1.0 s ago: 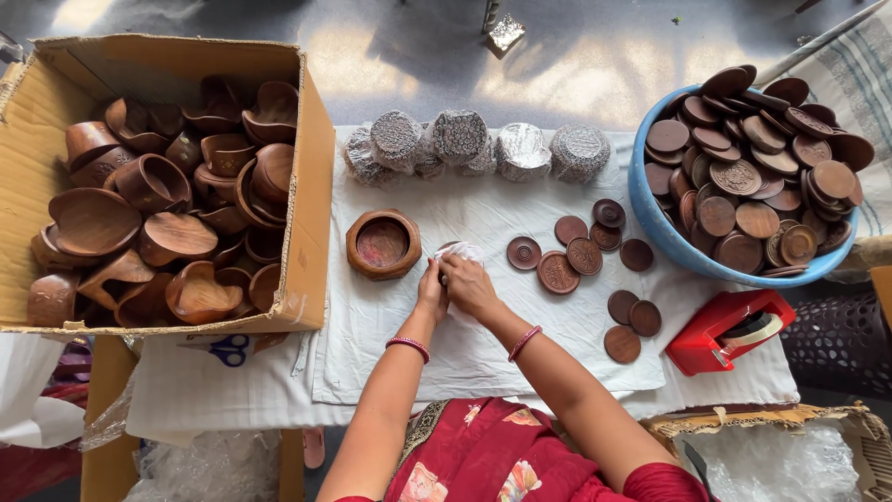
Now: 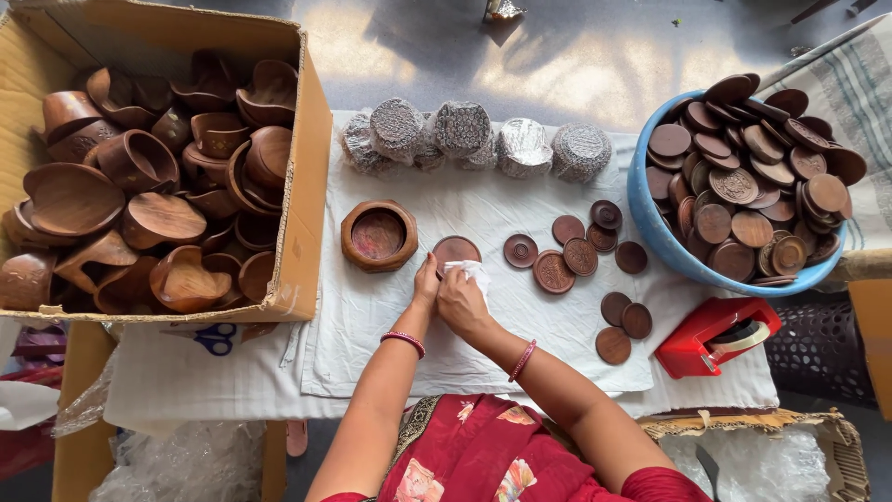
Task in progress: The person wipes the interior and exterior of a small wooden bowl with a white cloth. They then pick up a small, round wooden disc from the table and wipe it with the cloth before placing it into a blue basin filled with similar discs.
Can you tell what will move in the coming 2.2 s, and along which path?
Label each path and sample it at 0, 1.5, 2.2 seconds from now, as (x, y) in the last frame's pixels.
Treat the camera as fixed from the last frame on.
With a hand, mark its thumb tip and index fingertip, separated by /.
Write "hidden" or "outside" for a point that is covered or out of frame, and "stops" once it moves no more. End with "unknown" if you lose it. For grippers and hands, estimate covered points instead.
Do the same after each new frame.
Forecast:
white cloth: (470, 275) (492, 280) (481, 267)
right hand: (447, 291)/(453, 275) (488, 283)/(469, 269) (473, 264)/(461, 251)

